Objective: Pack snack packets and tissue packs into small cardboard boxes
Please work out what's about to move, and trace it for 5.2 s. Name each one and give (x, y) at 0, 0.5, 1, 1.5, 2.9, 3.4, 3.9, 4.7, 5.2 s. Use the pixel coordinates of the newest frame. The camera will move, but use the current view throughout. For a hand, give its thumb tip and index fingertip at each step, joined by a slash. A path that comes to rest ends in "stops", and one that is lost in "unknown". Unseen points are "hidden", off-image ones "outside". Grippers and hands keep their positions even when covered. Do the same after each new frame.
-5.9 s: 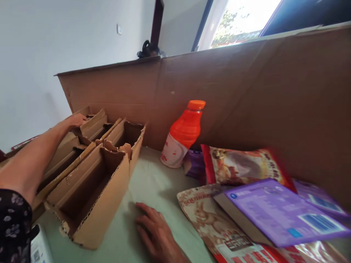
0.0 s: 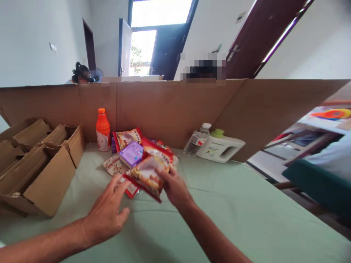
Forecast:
red-edged snack packet: (149, 172) (148, 144) stops
purple tissue pack: (132, 154) (132, 154) (132, 154) (132, 154) (132, 154) (132, 154) (132, 154) (129, 161) (121, 166)
small cardboard box: (43, 180) (43, 180) (43, 180) (39, 212) (122, 207) (129, 204) (133, 205) (138, 205) (137, 206)
left hand: (124, 210)/(133, 184) (83, 216)/(88, 203) (40, 210)/(31, 193) (35, 239)/(47, 230) (101, 237)/(91, 223) unknown
right hand: (153, 165)/(155, 163) (147, 183)/(145, 184) (140, 169)/(139, 163) (150, 204)/(148, 200) (168, 203)/(155, 208) (156, 199)/(154, 209) unknown

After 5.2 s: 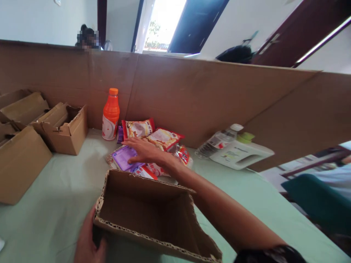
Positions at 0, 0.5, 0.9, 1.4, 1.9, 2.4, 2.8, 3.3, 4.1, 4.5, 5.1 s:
purple tissue pack: (127, 159) (142, 166) (146, 167) (270, 188) (145, 221) (141, 225) (142, 224) (152, 222) (152, 222) hidden hidden
small cardboard box: (151, 216) (157, 222) (156, 223) (160, 231) (158, 230) (156, 226) (156, 224) (166, 245) (169, 236) (161, 230) (157, 246)
left hand: (104, 232)/(98, 205) (102, 231)/(99, 207) (104, 234)/(100, 206) (109, 254)/(99, 221) (106, 249)/(106, 223) (107, 245)/(107, 223) (106, 246)/(107, 224) outside/(117, 238) (126, 236)/(118, 199) (121, 221)/(123, 202) (107, 238)/(113, 219)
right hand: (130, 161)/(123, 145) (140, 172)/(130, 151) (143, 176)/(139, 158) (236, 212)/(238, 167) (157, 244)/(149, 213) (153, 234)/(143, 215) (157, 227)/(147, 213) outside/(209, 235) (203, 262)/(220, 196) (198, 234)/(187, 210) (193, 245)/(177, 213)

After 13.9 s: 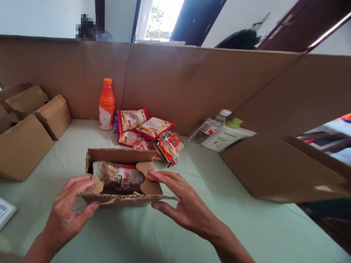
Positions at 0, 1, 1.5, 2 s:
left hand: (93, 198)/(93, 181) (89, 173)/(82, 156) (86, 171)/(88, 165) (91, 178)/(94, 178)
right hand: (154, 201)/(150, 175) (149, 182)/(142, 167) (142, 148)/(140, 149) (153, 160)/(141, 160)

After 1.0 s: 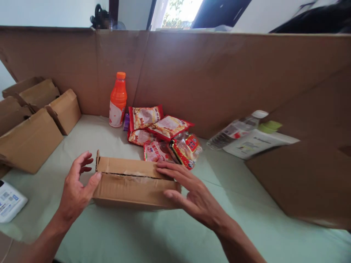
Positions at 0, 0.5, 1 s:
left hand: (98, 172)/(90, 155) (94, 170)/(97, 164) (100, 179)/(103, 178)
right hand: (164, 188)/(155, 170) (156, 149)/(152, 150) (170, 164)/(154, 163)

